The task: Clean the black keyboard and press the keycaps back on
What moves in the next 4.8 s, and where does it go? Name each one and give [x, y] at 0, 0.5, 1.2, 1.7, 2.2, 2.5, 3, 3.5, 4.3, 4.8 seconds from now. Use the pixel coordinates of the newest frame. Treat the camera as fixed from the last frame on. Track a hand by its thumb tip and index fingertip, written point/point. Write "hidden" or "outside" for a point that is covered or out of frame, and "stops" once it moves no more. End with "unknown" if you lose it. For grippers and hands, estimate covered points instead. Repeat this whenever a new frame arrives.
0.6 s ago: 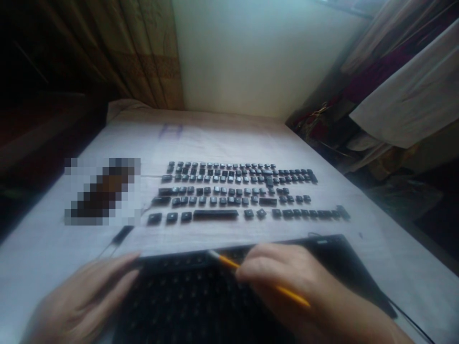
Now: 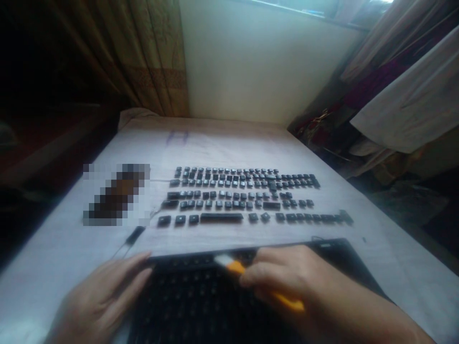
orange-handled cleaning brush: [260, 283] [215, 271] [201, 265] [186, 275] [190, 296] [184, 314] [176, 330] outside [189, 314] [157, 335]
brown smartphone: [118, 194] [118, 194] [118, 194] [118, 194] [118, 194] [118, 194] [119, 189] [85, 194] [115, 195] [95, 212]
left hand: [142, 282]/[146, 259] [140, 277]/[148, 259] [138, 275]/[147, 259] [135, 273]/[149, 259] [118, 245]/[125, 230] [128, 201]/[114, 189] [128, 187]/[119, 182] [69, 181]/[112, 183] [125, 197]/[116, 188] [143, 223]/[150, 212]
right hand: [257, 293]/[241, 293] [210, 272]/[209, 282] [195, 266]/[193, 279] [180, 269]/[178, 286] [187, 290]/[185, 304] [180, 315]/[179, 329] [172, 339]/outside outside [183, 321]/[179, 323] outside/[147, 338]

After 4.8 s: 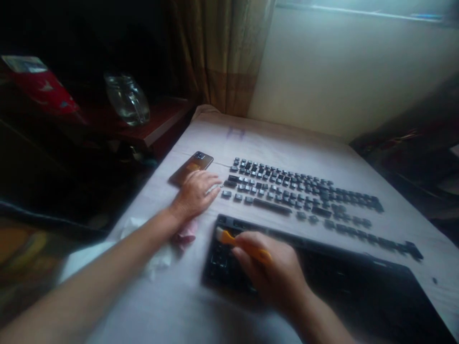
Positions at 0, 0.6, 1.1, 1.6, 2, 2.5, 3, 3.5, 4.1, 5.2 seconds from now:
orange-handled cleaning brush: [245, 247] [250, 271] [257, 273] [277, 275] [272, 273] [262, 264] [257, 264] [266, 262] [259, 254] [262, 243]
left hand: [216, 189]/[219, 183] [225, 216]/[228, 215] [225, 216]/[224, 217] [225, 216]/[224, 218] [226, 216]/[224, 218] [225, 215]/[223, 217] stops
right hand: [239, 248]/[235, 249] [247, 263]/[241, 276] [255, 272]/[253, 288] [269, 265]/[264, 275] [256, 266]/[259, 276] [255, 264]/[256, 277] [254, 259]/[250, 271] [255, 254]/[255, 264] [247, 250]/[250, 260] [253, 241]/[247, 247]

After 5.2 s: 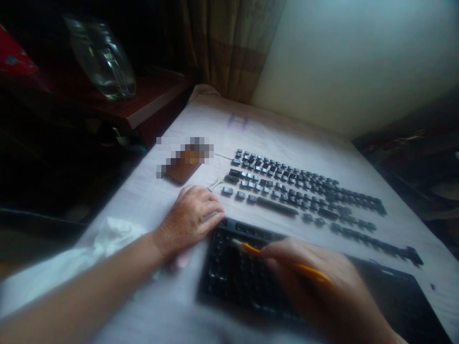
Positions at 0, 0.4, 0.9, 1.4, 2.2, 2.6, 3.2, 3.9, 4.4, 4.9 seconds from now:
orange-handled cleaning brush: [280, 261] [279, 248] [252, 245] [249, 281] [284, 302] [284, 281] [294, 284] [297, 292] [315, 277] [322, 284]
right hand: [267, 258]/[258, 264] [269, 244]/[260, 249] [242, 244]/[240, 250] [239, 270]/[234, 280] [271, 292]/[267, 310] [277, 271]/[270, 286] [283, 273]/[284, 290] [289, 281]/[288, 300] [307, 266]/[300, 282] [317, 273]/[311, 288]

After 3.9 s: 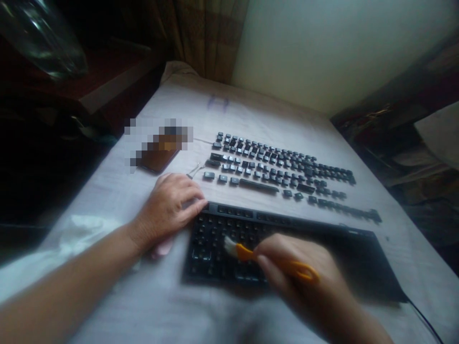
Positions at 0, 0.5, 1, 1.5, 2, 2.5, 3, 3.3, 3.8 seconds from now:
orange-handled cleaning brush: [270, 261] [287, 245] [294, 250] [332, 313] [407, 311] [344, 289] [313, 302] [289, 299] [305, 294]
right hand: [263, 252]/[262, 269] [280, 237]/[275, 252] [290, 241]/[284, 256] [327, 305]/[318, 316] [423, 305]/[382, 291] [345, 276]/[329, 280] [308, 296]/[306, 307] [288, 301]/[278, 306] [298, 288]/[291, 295]

